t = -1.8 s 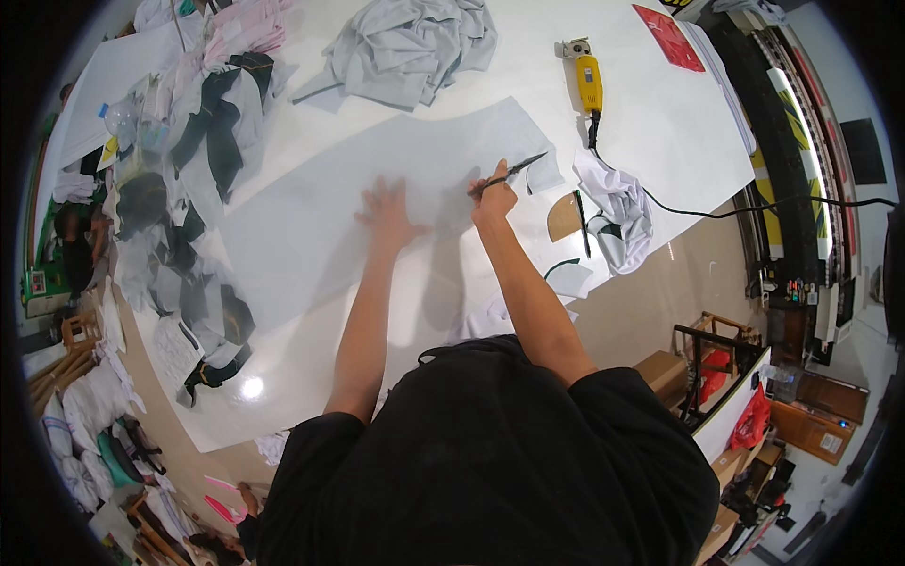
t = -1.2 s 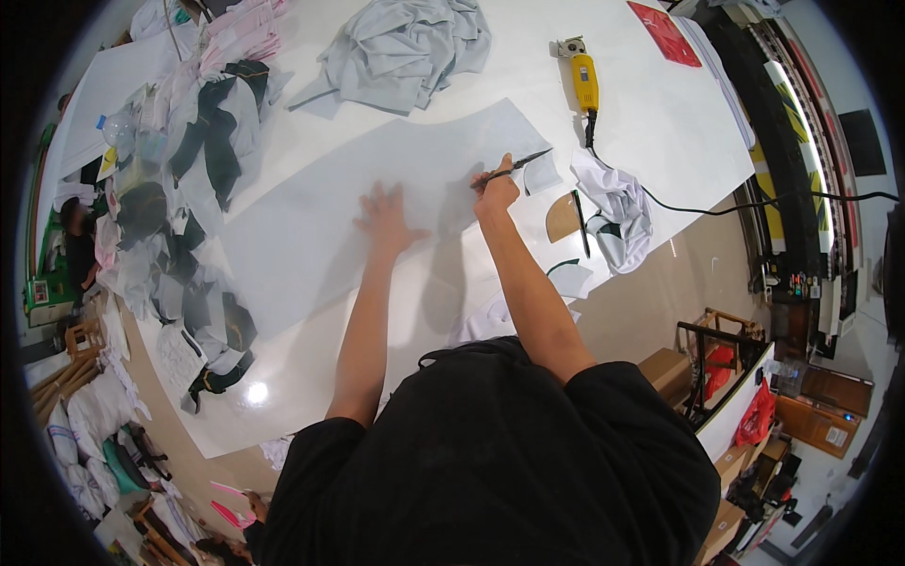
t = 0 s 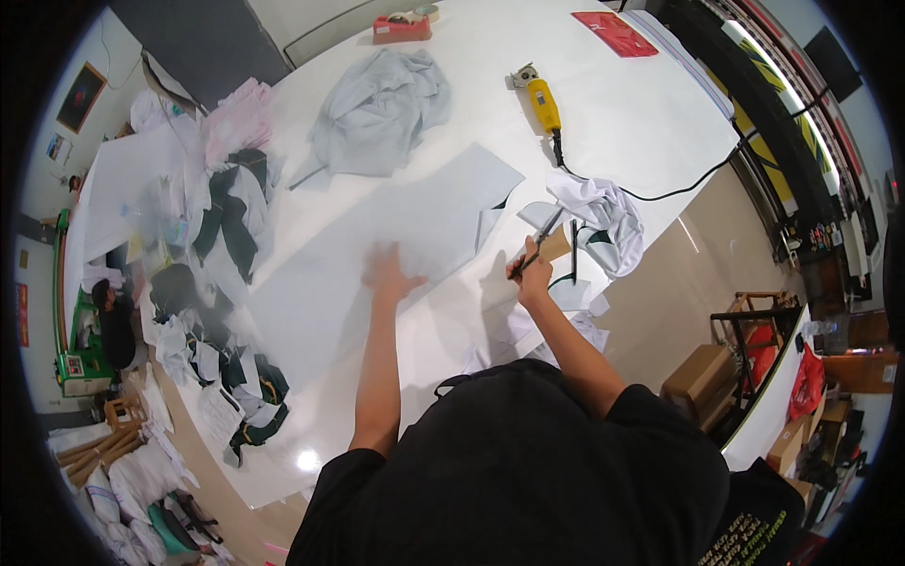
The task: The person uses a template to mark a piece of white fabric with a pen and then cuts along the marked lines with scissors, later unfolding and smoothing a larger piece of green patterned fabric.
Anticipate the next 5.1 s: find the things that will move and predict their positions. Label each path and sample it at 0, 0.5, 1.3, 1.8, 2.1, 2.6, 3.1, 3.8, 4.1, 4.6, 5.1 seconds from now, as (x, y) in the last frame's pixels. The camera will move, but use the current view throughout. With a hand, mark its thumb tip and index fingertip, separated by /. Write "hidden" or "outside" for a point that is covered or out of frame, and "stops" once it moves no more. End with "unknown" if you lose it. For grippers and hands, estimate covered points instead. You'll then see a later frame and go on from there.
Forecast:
black-handled scissors: (534, 246) (519, 245) (472, 248) (487, 243) stops
folded light gray fabric panel: (379, 258) (357, 310) (378, 122) stops
black pen: (574, 250) (574, 250) (574, 250) (568, 238) (560, 228) (576, 220) (569, 226) (569, 226) (567, 228) (535, 183) (537, 174)
crumpled white cloth: (608, 221) (608, 221) (608, 221) (608, 221) (608, 221) (608, 221) (605, 220) (609, 316) hidden hidden hidden
gray quarter-circle fabric offcut: (537, 215) (537, 215) (537, 215) (537, 215) (537, 215) (537, 215) (537, 215) (537, 215) (537, 215) (529, 215) (549, 244)
small white fabric scrap: (491, 347) (491, 347) (491, 347) (491, 347) (496, 331) (498, 317) (500, 298) (500, 298) (500, 298) (498, 294) (519, 322)
left hand: (423, 284)/(394, 249) (360, 328)/(333, 330) (405, 287)/(389, 270) (421, 347)/(402, 343) (469, 346)/(451, 334) (515, 332)/(520, 297) outside outside outside (505, 308)/(498, 288) (523, 334)/(516, 322)
right hand: (530, 237)/(522, 257) (513, 270)/(534, 273) (484, 286)/(484, 272) (560, 243)/(567, 232) (542, 251)/(550, 240) (567, 242)/(570, 233) (619, 236)/(621, 229) (618, 258)/(622, 248) (568, 252)/(573, 239) (540, 203)/(545, 195) (580, 254)/(583, 242)

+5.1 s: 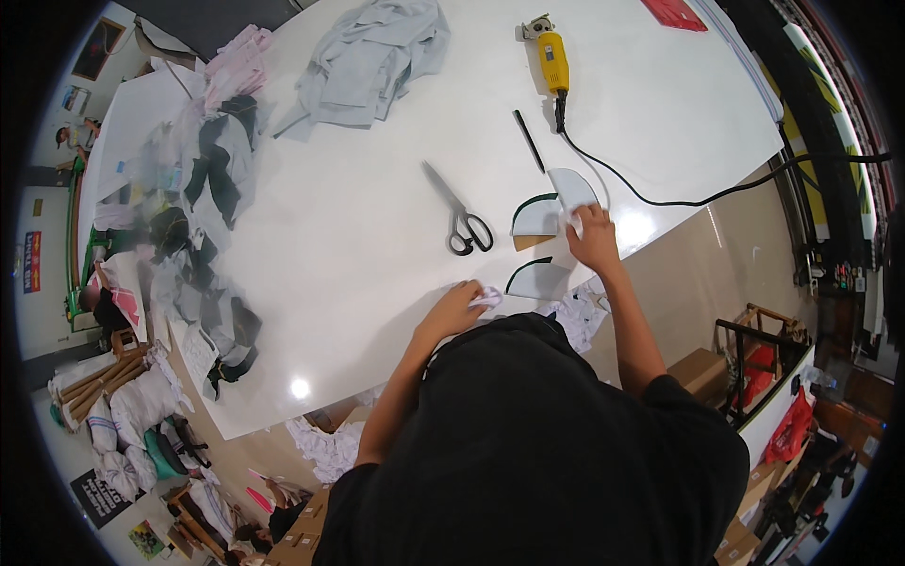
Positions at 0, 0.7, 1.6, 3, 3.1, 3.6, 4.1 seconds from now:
small green gold-veined fabric piece: hidden hidden (191, 176) (204, 236) (191, 255) (212, 313) (202, 334)
left hand: (488, 311)/(484, 296) (449, 277)/(455, 270) (258, 383)/(249, 389) (215, 351)/(214, 347) (204, 317)/(207, 307) (205, 319)/(196, 324) (191, 238)/(187, 242)
right hand: (568, 233)/(575, 220) (591, 338)/(597, 338) (257, 271)/(262, 265) (142, 213)/(142, 206) (168, 234)/(159, 226) (264, 279)/(258, 275) (265, 279)/(262, 276)

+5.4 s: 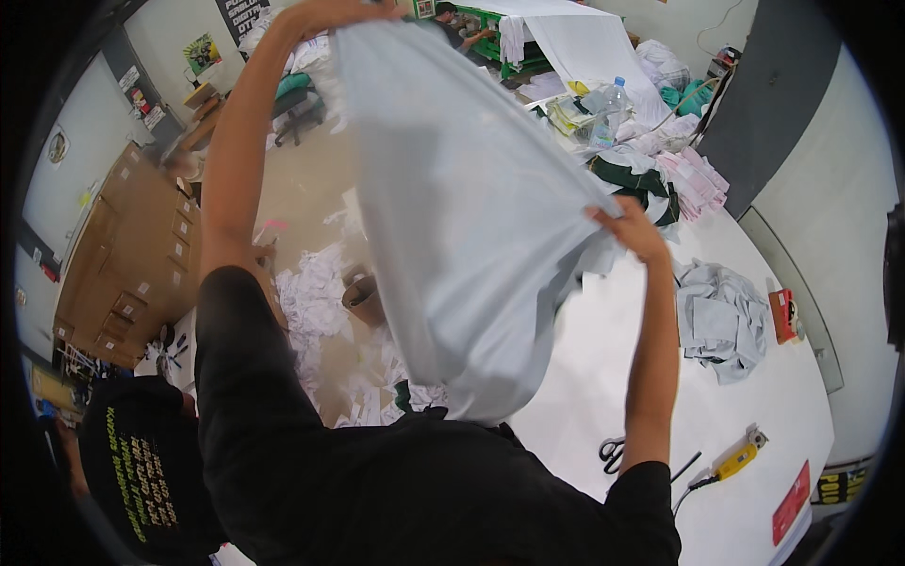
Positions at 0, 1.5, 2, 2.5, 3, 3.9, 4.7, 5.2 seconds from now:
green fabric panel with large blue print: (467, 226) (570, 323) (613, 294) (624, 189) stops
large green gold-veined panel with gray back: (498, 133) (498, 133) (498, 133) (498, 133) (515, 138) (501, 75) (504, 132) (504, 132)
bunch of green and gray fabric pieces: (485, 235) (485, 235) (485, 235) (485, 235) (485, 235) (485, 235) (473, 226) (438, 243)
printed paper sheet: (444, 176) (444, 176) (444, 176) (444, 176) hidden hidden (438, 178) (416, 173)
left hand: (388, 18)/(373, 18) (541, 377)/(553, 373) (489, 315)/(494, 315) (489, 219)/(495, 222) (518, 157)/(515, 144) outside (444, 181)/(432, 179) (401, 180)/(395, 181)
right hand: (585, 215)/(582, 212) (552, 391)/(556, 355) (656, 262)/(658, 242) (556, 339)/(575, 323) (531, 346)/(556, 342) (521, 177)/(545, 161) (502, 207)/(524, 203) (455, 224)/(465, 212)

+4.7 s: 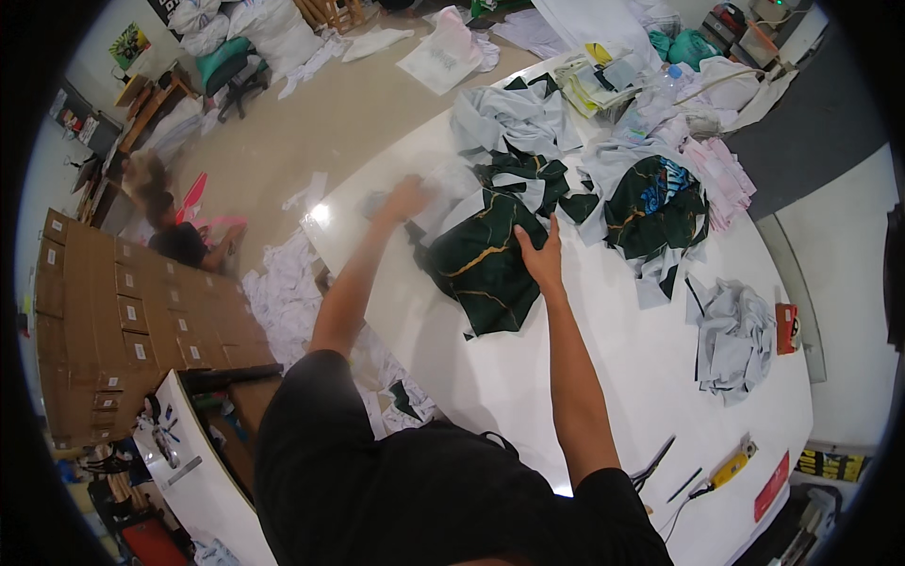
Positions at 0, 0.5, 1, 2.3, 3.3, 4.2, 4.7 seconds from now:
large green gold-veined panel with gray back: (512, 120) (512, 120) (533, 125) (534, 119) (570, 162) (690, 255) (603, 320)
bunch of green and gray fabric pieces: (484, 262) (439, 287) (466, 291) stops
printed paper sheet: (431, 198) (400, 199) (391, 197) stops
left hand: (436, 190)/(418, 185) (378, 196)/(369, 194) (495, 135)/(488, 110) (507, 125)/(479, 102) (558, 29)/(535, 26) (596, 55)/(576, 58) (543, 198)/(544, 189)
right hand: (519, 234)/(544, 221) (458, 257)/(469, 236) (502, 297)/(522, 283) (522, 296)/(540, 285) (658, 143)/(656, 136) (861, 286)/(849, 272) (748, 240)/(743, 242)

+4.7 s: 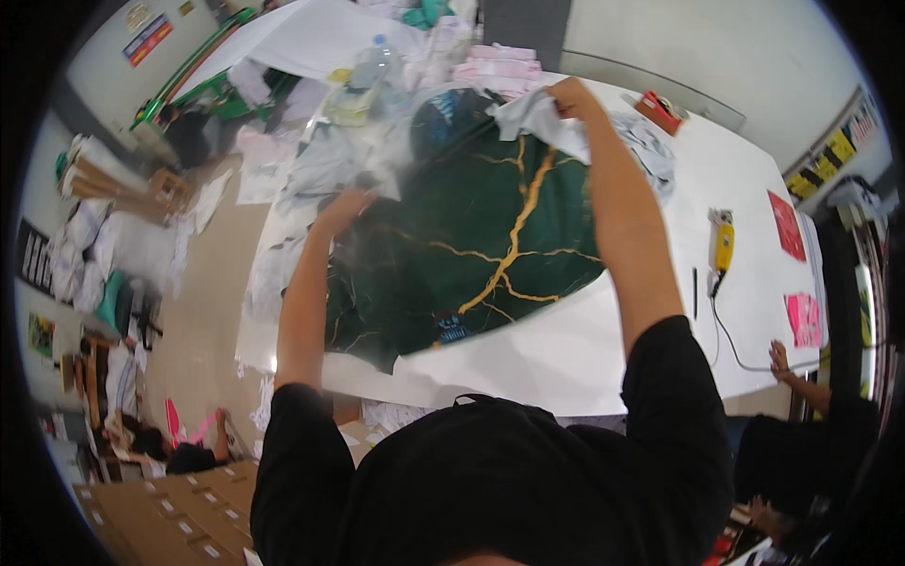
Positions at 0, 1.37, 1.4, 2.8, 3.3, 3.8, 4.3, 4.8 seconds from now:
black-handled scissors: (650, 318) (650, 318) (650, 318) (650, 318) (650, 318) (650, 318) (672, 300) (685, 300)
large green gold-veined panel with gray back: (474, 241) (527, 283) (527, 284) (564, 290) (571, 289) (561, 287) (552, 289) (560, 283)
printed paper sheet: (269, 280) (269, 280) (269, 280) (714, 359) (706, 371) stops
left hand: (364, 203)/(364, 197) (400, 309)/(397, 315) (385, 305)/(383, 311) (722, 324)/(716, 321) (650, 328)/(650, 311) (531, 338)/(528, 333) (523, 351)/(521, 335) (530, 334)/(523, 327)
right hand: (530, 85)/(532, 91) (630, 344)/(635, 340) (629, 345)/(635, 343) (605, 362)/(613, 360) (611, 358)/(615, 357) (645, 339)/(647, 336) (659, 320)/(671, 309) (590, 386)/(598, 381)

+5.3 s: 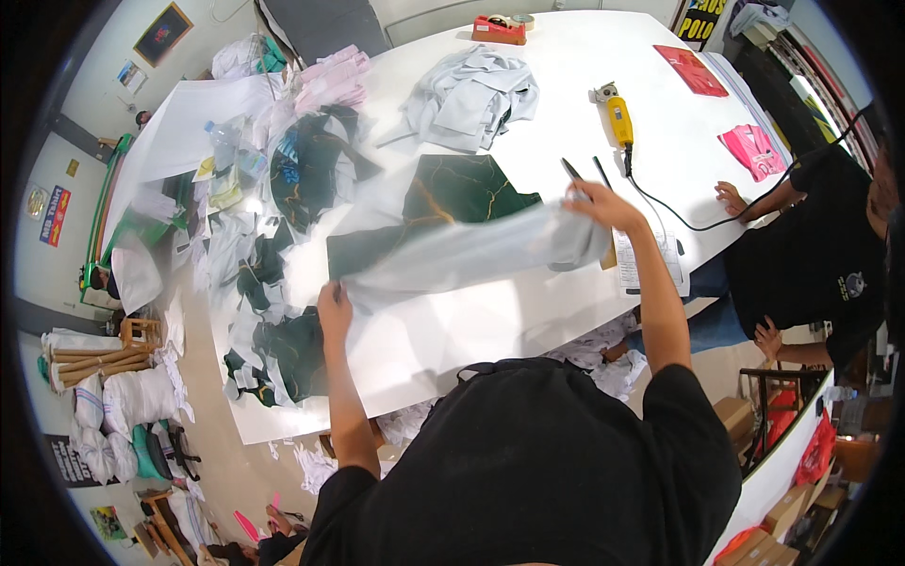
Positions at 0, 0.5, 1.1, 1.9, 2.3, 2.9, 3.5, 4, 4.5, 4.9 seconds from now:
large green gold-veined panel with gray back: (452, 233) (371, 198) (414, 275) (407, 263) (416, 256) (423, 249) (424, 250) (422, 243) (416, 244) (423, 239)
left hand: (341, 287)/(339, 284) (207, 324)/(203, 302) (348, 417)/(338, 412) (283, 300)/(286, 304) (279, 296)/(280, 300) (280, 283)/(281, 288) (283, 277)/(282, 284) (324, 265)/(305, 259) (412, 243)/(385, 219) (378, 281)/(346, 269)
right hand: (565, 206)/(568, 203) (631, 86)/(628, 81) (603, 259)/(599, 251) (537, 161)/(539, 161) (520, 153)/(525, 152) (524, 149)/(529, 149) (524, 150)/(531, 151) (509, 167)/(510, 153) (435, 212)/(428, 191) (495, 211)/(497, 190)

